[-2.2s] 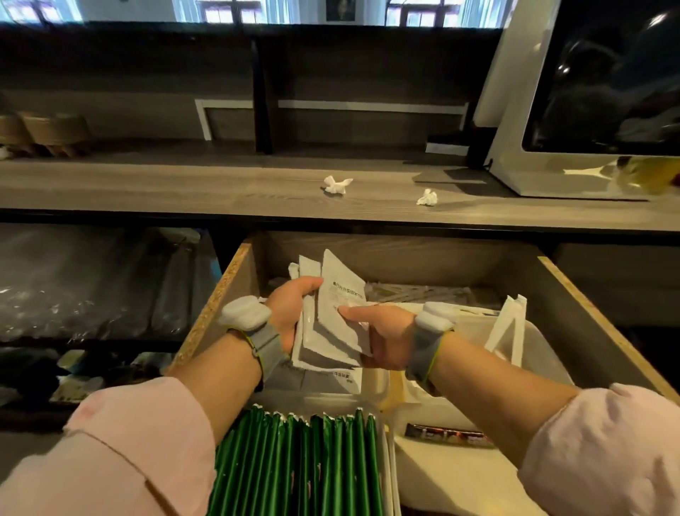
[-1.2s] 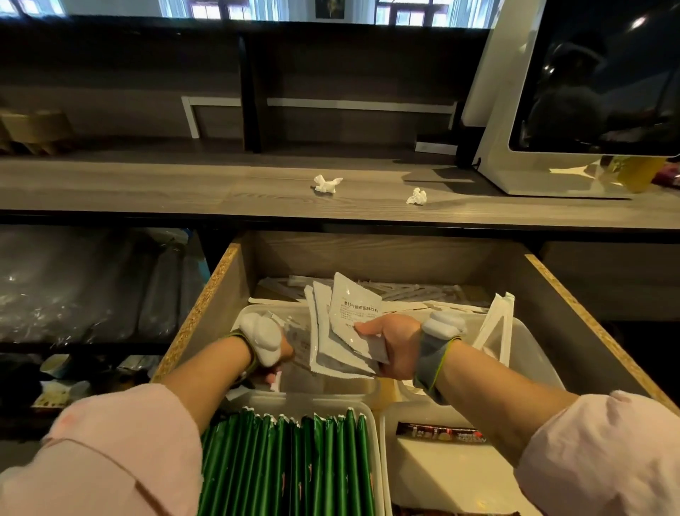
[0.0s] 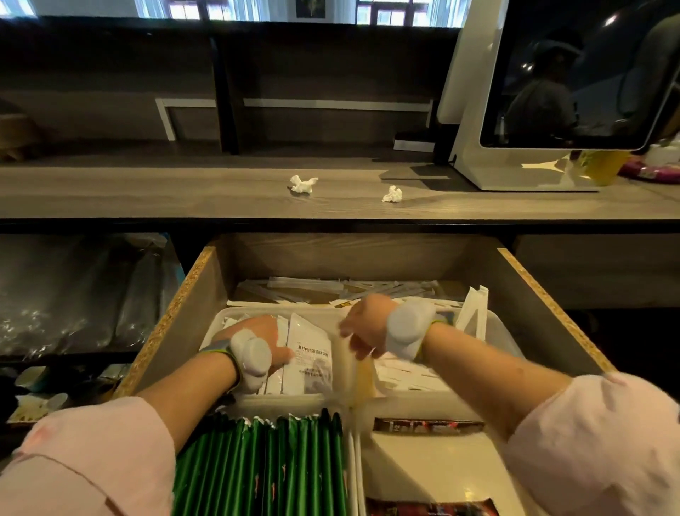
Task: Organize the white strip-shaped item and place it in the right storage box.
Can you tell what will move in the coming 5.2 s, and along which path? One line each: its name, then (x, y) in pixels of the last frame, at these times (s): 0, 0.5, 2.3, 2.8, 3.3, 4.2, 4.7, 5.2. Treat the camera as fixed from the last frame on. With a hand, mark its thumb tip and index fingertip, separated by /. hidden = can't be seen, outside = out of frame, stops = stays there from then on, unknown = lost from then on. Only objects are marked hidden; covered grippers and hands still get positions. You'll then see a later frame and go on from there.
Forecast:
stack of white packets: (300, 356) (318, 342) stops
translucent plastic tub of stirrers: (441, 351) (441, 351) (441, 351) (441, 351) (441, 351) (381, 263) (224, 308) (244, 317)
pile of white wrapped stirrers: (425, 367) (435, 363) (457, 366) (446, 378) (231, 325) stops
left hand: (294, 349)/(274, 344) (397, 324)/(400, 330) unknown
right hand: (341, 337)/(344, 337) (437, 328)/(442, 324) (464, 326)/(461, 324) unknown

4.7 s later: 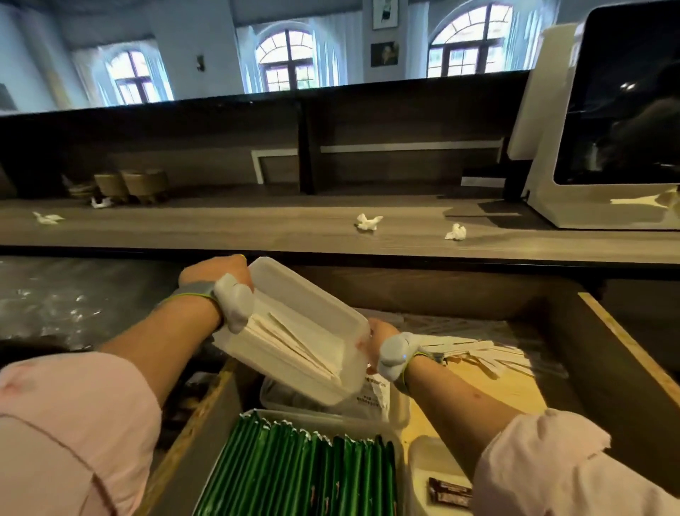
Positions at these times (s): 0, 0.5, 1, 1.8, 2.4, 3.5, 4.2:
translucent plastic tub of stirrers: (294, 332) (310, 342) (288, 329) stops
bundle of white wrapped stirrers: (473, 352) (473, 352) (497, 350) (462, 353) (506, 342) (490, 338) (476, 371)
yellow coffee stick sachet: hidden hidden hidden hidden (512, 337) (475, 329) (474, 351)
dark brown coffee stick sachet: hidden hidden hidden hidden (465, 270) hidden (500, 365)
left hand: (249, 279)/(245, 282) (307, 268)/(305, 241) (411, 331)/(417, 316) (418, 340)/(428, 333) (479, 330)/(443, 305) (477, 355)/(466, 327) (481, 382)/(465, 364)
right hand: (356, 345)/(364, 334) (366, 334)/(367, 342) (424, 360)/(423, 320) (446, 363)/(450, 364) (469, 299)/(475, 310) (469, 296)/(456, 305) (450, 309)/(439, 315)

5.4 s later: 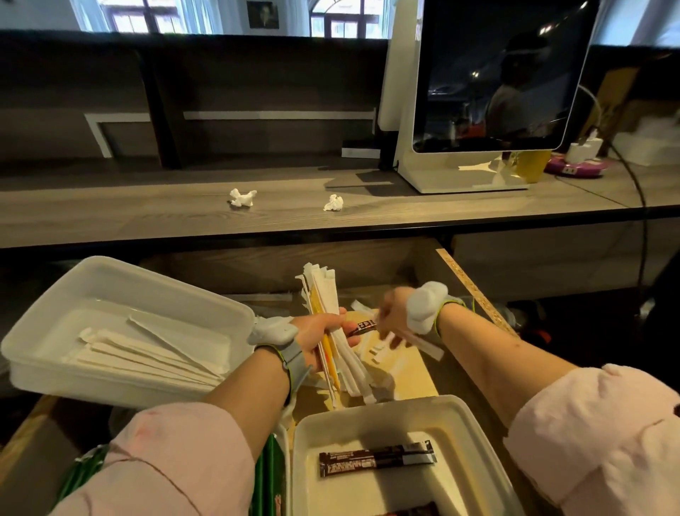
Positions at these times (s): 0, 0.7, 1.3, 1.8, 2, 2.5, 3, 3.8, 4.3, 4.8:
bundle of white wrapped stirrers: (333, 330) (305, 320) (308, 330) (302, 324) (311, 321) (344, 360) (304, 302) (175, 296) (156, 333) (156, 333)
yellow coffee stick sachet: (328, 356) (322, 348) (328, 349) (366, 399) (382, 493) stops
left hand: (347, 325)/(349, 316) (316, 306)/(323, 311) (327, 295)/(330, 313) (302, 304)/(316, 303) (324, 306)/(327, 294) (379, 367)/(363, 361) (309, 259)/(320, 284) (137, 236)/(113, 247) (242, 261)/(250, 256) (307, 306)/(314, 303)
right hand: (380, 330)/(382, 328) (324, 335)/(327, 343) (320, 339)/(332, 352) (377, 393)/(373, 389) (388, 421)/(387, 418) (330, 295)/(319, 284) (358, 279)/(344, 292) (203, 325)/(205, 315) (302, 330)/(304, 328) (342, 355)/(344, 347)

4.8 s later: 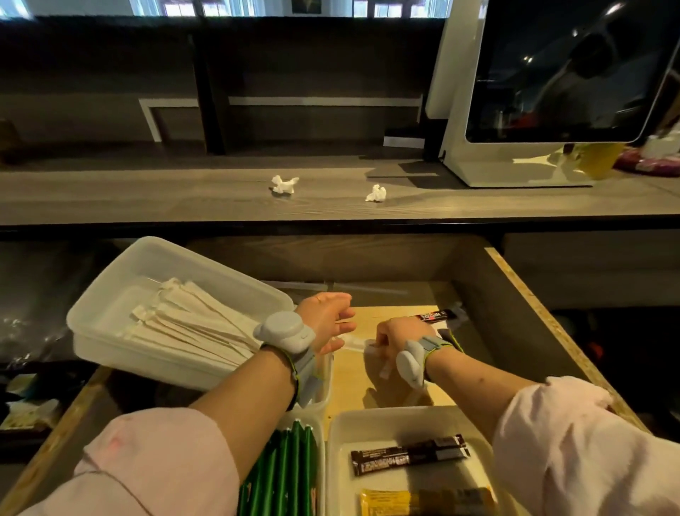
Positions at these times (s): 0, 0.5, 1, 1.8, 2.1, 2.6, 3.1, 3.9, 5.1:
dark brown coffee stick sachet: (438, 316) (393, 333) (406, 392) (407, 451) stops
small bundle of white wrapped stirrers: (380, 356) (380, 356) (389, 358) (399, 359) (388, 360) (369, 367) (358, 374) (368, 369) (362, 342)
left hand: (348, 300)/(354, 296) (356, 306)/(364, 301) (363, 289)/(356, 295) (362, 306)/(366, 308) (361, 305)/(365, 308) (353, 301)/(356, 301) (347, 298)/(349, 299) (350, 302)/(354, 303) (375, 340)/(380, 330)
right hand: (378, 351)/(380, 343) (395, 347)/(395, 336) (397, 389)/(393, 383) (432, 328)/(433, 328) (433, 354)/(424, 343) (422, 383)/(359, 340) (378, 365)/(363, 349) (399, 379)/(390, 360) (405, 375)/(401, 368)

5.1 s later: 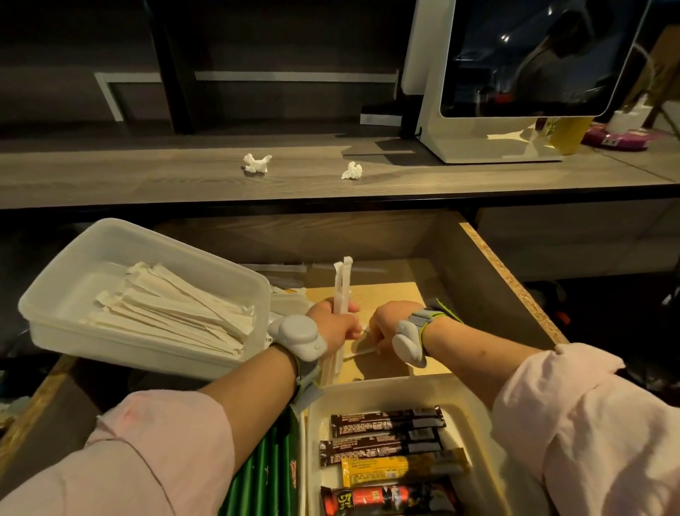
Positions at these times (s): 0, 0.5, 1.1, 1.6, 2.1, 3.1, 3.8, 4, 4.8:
small bundle of white wrapped stirrers: (339, 317) (317, 314) (279, 295) (277, 296) (292, 304) (310, 321) (301, 308) (324, 316) (323, 323)
yellow coffee stick sachet: hidden hidden hidden (314, 300) (339, 313) (343, 262) (293, 273) (325, 276) (354, 255)
left hand: (353, 317)/(358, 307) (320, 270)/(325, 277) (266, 253)/(287, 260) (270, 256)/(286, 261) (291, 264)/(305, 268) (330, 261)/(332, 285) (290, 259)/(305, 272) (322, 259)/(342, 274) (335, 266)/(348, 301)
right hand: (384, 349)/(380, 343) (324, 305)/(323, 311) (291, 291)/(281, 285) (331, 311)/(326, 303) (374, 326)/(370, 298) (341, 292)/(339, 297) (357, 250)/(351, 270) (344, 241)/(342, 249) (375, 202)/(360, 213)

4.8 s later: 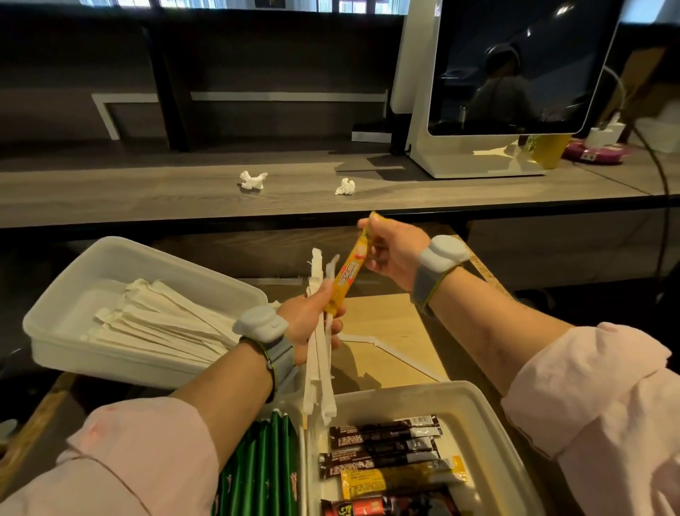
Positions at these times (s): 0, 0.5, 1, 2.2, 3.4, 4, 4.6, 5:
small bundle of white wrapped stirrers: (320, 335) (296, 314) (296, 315) (271, 311) (277, 306) (254, 260) (259, 303) (206, 269)
yellow coffee stick sachet: (350, 268) (411, 429) (387, 470) (387, 470) (387, 470) (387, 470) hidden hidden
left hand: (331, 279)/(344, 313) (289, 270)/(307, 298) (291, 269)/(300, 292) (269, 273)/(277, 270) (286, 254)/(290, 278) (255, 221)/(261, 229) (286, 285)/(272, 308) (207, 232)/(224, 253)
right hand: (368, 217)/(354, 227) (346, 420)/(346, 416) (408, 347)/(416, 350) (319, 305)/(336, 293) (324, 302)/(323, 299) (338, 255)/(303, 261) (245, 193)/(237, 203) (232, 243)/(239, 234)

